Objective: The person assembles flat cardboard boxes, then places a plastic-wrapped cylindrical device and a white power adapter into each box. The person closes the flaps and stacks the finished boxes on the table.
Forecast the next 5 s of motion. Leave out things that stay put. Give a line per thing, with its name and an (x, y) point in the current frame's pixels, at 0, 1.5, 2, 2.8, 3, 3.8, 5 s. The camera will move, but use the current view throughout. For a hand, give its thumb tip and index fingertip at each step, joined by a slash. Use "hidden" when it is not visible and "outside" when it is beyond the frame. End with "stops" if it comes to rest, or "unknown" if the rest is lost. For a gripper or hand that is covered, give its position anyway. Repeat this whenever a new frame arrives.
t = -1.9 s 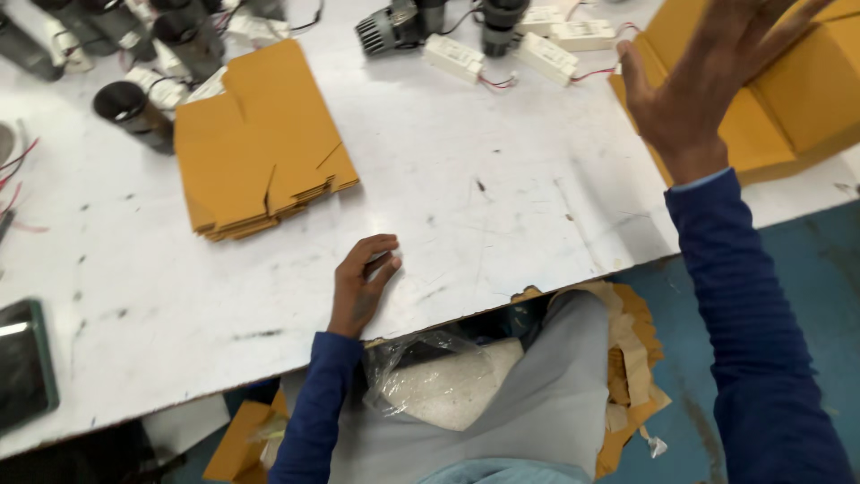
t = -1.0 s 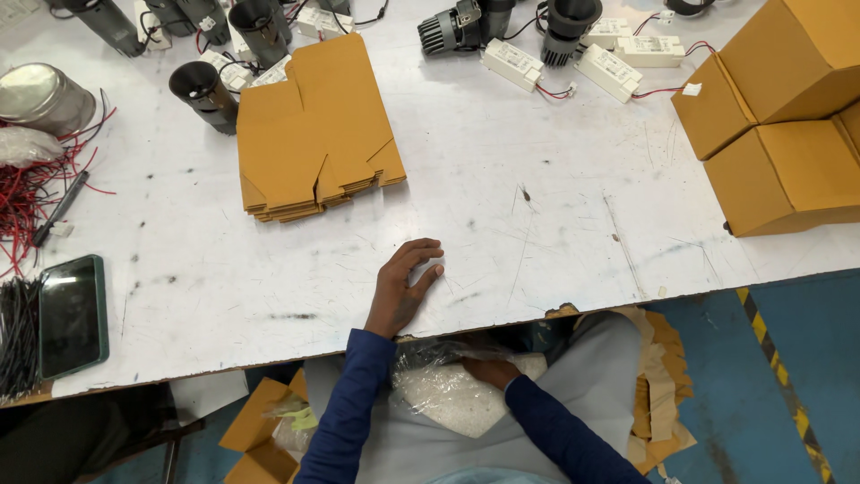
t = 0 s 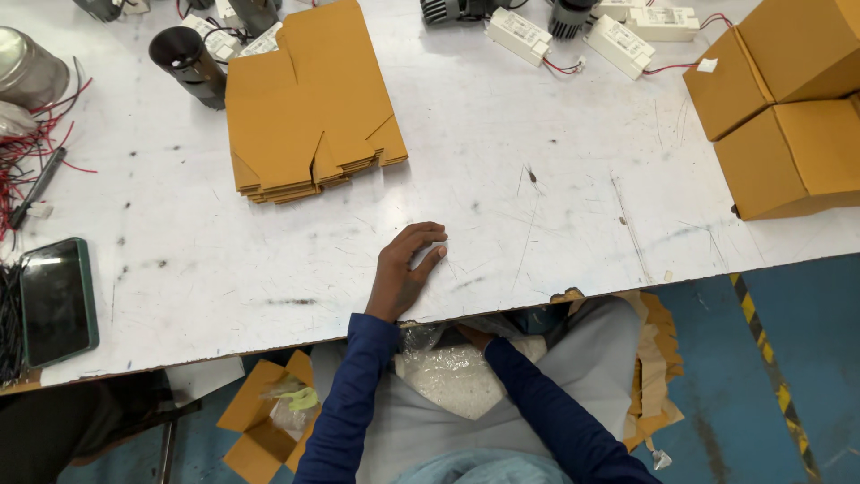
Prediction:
black cylindrical spotlight: (570, 16) (570, 16) (555, 43) (456, 290) (455, 324) (451, 269) (483, 212)
clear plastic bag: hidden (449, 274) (450, 256) (413, 332) (440, 330) (471, 231) (487, 267)
white power adapter: (619, 46) (619, 46) (598, 83) (565, 138) (567, 158) (569, 140) (569, 140)
left hand: (443, 249)/(444, 237) (421, 260)/(434, 249) (437, 254)/(432, 246) (443, 306)/(432, 284) (463, 302)/(452, 288) (457, 254)/(440, 217) (478, 236)/(465, 229)
right hand: (427, 315)/(426, 310) (569, 77)/(587, 69) (560, 35)/(568, 15) (513, 302)/(503, 248) (443, 298)/(452, 278) (485, 218)/(485, 195) (535, 233)/(529, 233)

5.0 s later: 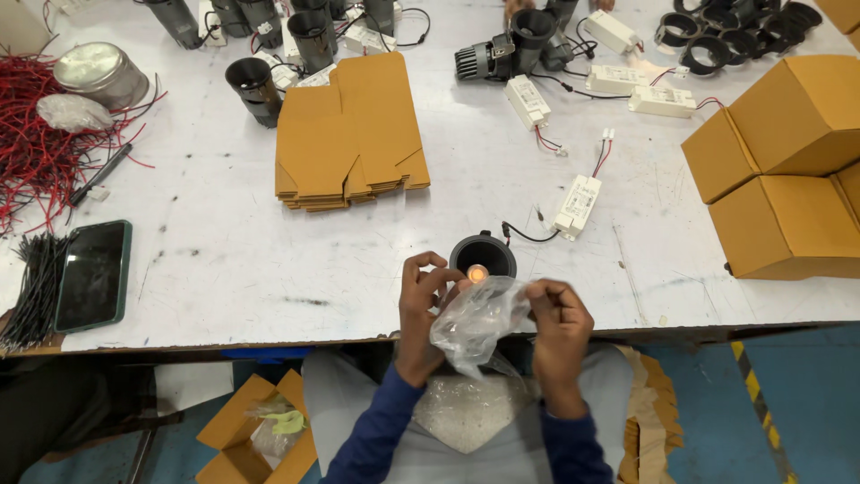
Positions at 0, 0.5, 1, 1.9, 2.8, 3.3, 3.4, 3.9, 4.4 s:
black cylindrical spotlight: (481, 265) (473, 274) (475, 277) (472, 279) (473, 277) (448, 265) (447, 263) (447, 245) (517, 194)
clear plastic bag: (480, 320) (477, 266) (476, 273) (473, 275) (473, 277) (444, 260) (441, 259) (447, 238) (511, 198)
left hand: (473, 288)/(462, 279) (444, 236)/(454, 247) (467, 229)/(473, 244) (446, 260)/(438, 248) (466, 319)/(441, 239) (447, 263)/(440, 252) (428, 253)/(441, 256) (447, 278)/(426, 240) (427, 219)/(422, 211)
right hand: (532, 292)/(526, 292) (483, 260)/(484, 252) (492, 249)/(483, 241) (516, 250)/(539, 225) (449, 309)/(478, 262) (441, 314)/(479, 252) (434, 310)/(464, 258) (446, 249)/(470, 225) (534, 190)/(611, 154)

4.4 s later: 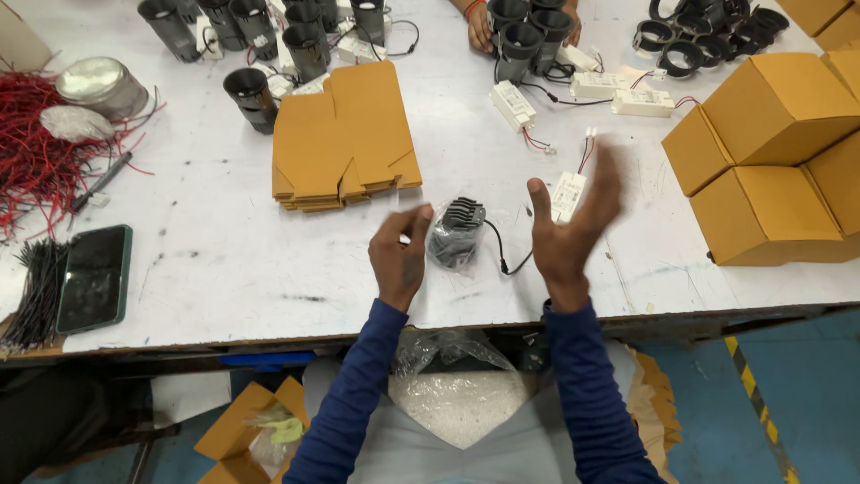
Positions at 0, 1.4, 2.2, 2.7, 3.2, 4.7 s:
brown cardboard box: (344, 134) (351, 127) (479, 283) (445, 330) (412, 383) (423, 419)
left hand: (428, 214)/(423, 208) (334, 176)/(290, 171) (411, 202)/(358, 142) (383, 298)/(352, 238) (386, 378)/(344, 345) (416, 434)/(404, 387)
right hand: (529, 182)/(599, 145) (465, 262)/(470, 250) (594, 291)/(525, 238) (486, 295)/(519, 254) (442, 350)/(458, 308) (415, 395)/(422, 384)

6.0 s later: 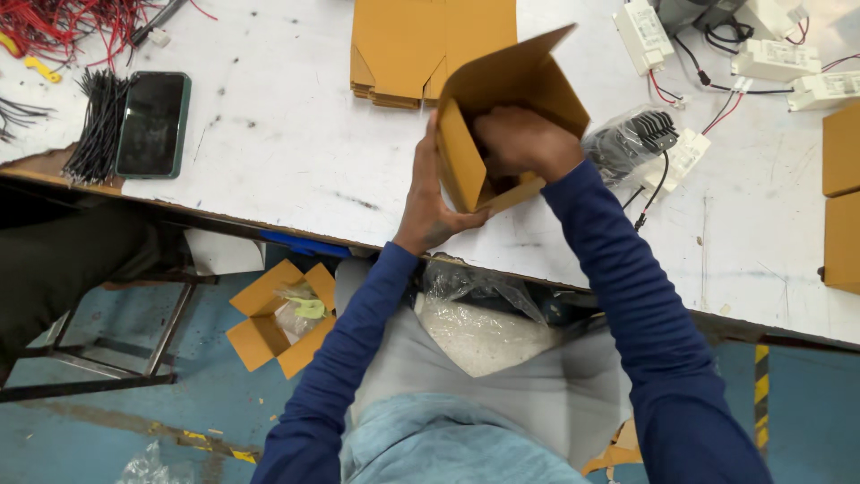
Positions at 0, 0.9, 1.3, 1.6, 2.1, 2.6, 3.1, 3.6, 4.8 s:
black cylindrical spotlight: (629, 144) (620, 154) (635, 161) (662, 150) (522, 112) (522, 153) (511, 153) (551, 167) (548, 174)
clear plastic bag: (618, 149) (610, 163) (626, 164) (653, 151) (516, 119) (521, 151) (510, 152) (550, 166) hidden
white power adapter: (677, 160) (677, 160) (677, 160) (677, 160) (677, 160) (677, 160) (677, 160) (677, 160) (518, 124)
brown cardboard box: (508, 132) (525, 141) (514, 128) (518, 116) (525, 108) (548, 129) (546, 135) (560, 148) (537, 133)
left hand: (494, 209)/(427, 114) (496, 224)/(452, 120) (492, 218)/(434, 106) (507, 185)/(482, 94) (524, 191)/(469, 99) (525, 195)/(492, 105) (511, 187)/(499, 82) (521, 157)/(531, 143) (523, 195)/(527, 168)
right hand: (489, 164)/(487, 145) (617, 131)/(608, 109) (635, 174)/(673, 126) (726, 161)/(740, 115) (543, 95)/(569, 54) (556, 138)/(556, 144) (505, 173)/(499, 130) (682, 141)/(678, 145) (541, 133)/(534, 95)

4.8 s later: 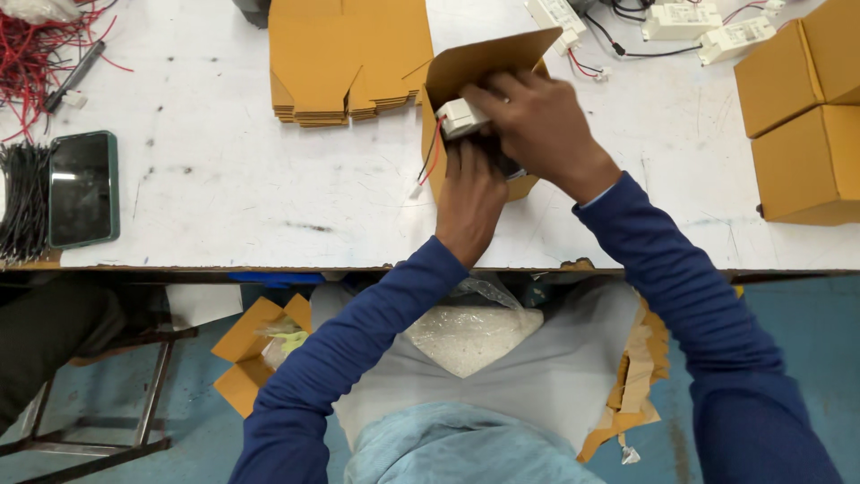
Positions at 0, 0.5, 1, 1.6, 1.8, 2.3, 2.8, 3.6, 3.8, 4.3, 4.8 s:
black cylindrical spotlight: (503, 159) hidden hidden hidden (463, 155) (458, 148) (500, 171) stops
clear plastic bag: hidden hidden hidden hidden hidden (456, 149) (499, 173) stops
white power adapter: (464, 116) (462, 117) (461, 117) (467, 127) (469, 131) (462, 122) hidden hidden hidden (500, 139) (500, 139)
brown cardboard box: (484, 121) (498, 123) (496, 124) (493, 129) (487, 126) (500, 127) (504, 132) (503, 132) (504, 126) (505, 138) (504, 137)
left hand: (484, 184)/(482, 157) (492, 202)/(495, 199) (489, 194)/(487, 179) (491, 199)/(490, 190) (487, 196)/(487, 173) (486, 187)/(488, 178) (464, 140)/(417, 74) (477, 136)/(469, 96) (497, 148)/(463, 65) (477, 125)/(400, 70) (472, 127)/(462, 108)
right hand: (486, 120)/(471, 84) (475, 138)/(480, 134) (483, 136)/(490, 138) (465, 140)/(471, 136) (473, 141)/(468, 122) (490, 138)/(483, 126) (457, 124)/(447, 97) (481, 138)/(469, 123) (499, 147)/(484, 139) (531, 169)/(542, 157) (513, 179)/(536, 147)

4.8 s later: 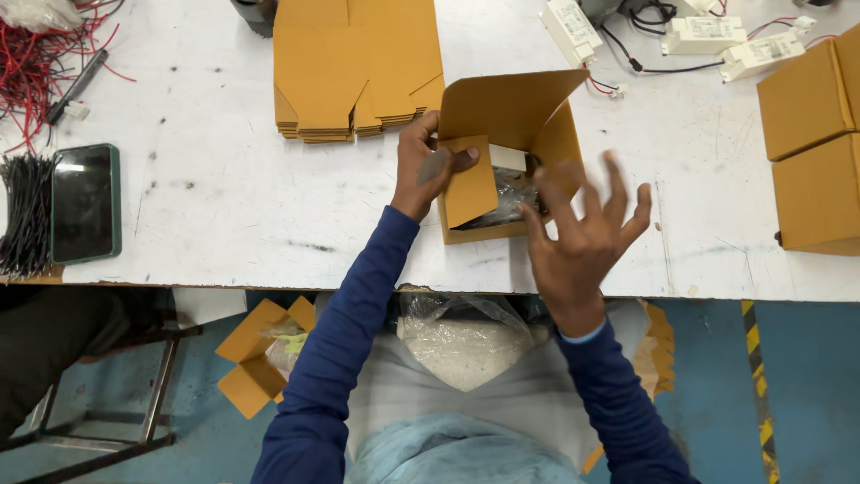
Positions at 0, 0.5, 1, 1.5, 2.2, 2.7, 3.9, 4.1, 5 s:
brown cardboard box: (511, 161) (504, 172) (499, 175) (499, 175) (504, 203) (500, 202) (486, 202) (492, 213) (492, 221)
left hand: (477, 150)/(467, 130) (467, 152)/(473, 138) (469, 149)/(465, 137) (475, 131)/(472, 130) (484, 235)/(466, 196) (489, 254)/(503, 220) (491, 258)/(484, 244) (491, 270)/(456, 187) (484, 279)/(443, 162)
right hand: (518, 208)/(543, 178) (513, 211)/(554, 153) (517, 214)/(557, 172) (540, 210)/(566, 186) (553, 209)/(531, 219) (531, 227)/(527, 206) (520, 249)/(543, 222) (527, 252)/(545, 234) (494, 301)/(470, 187)

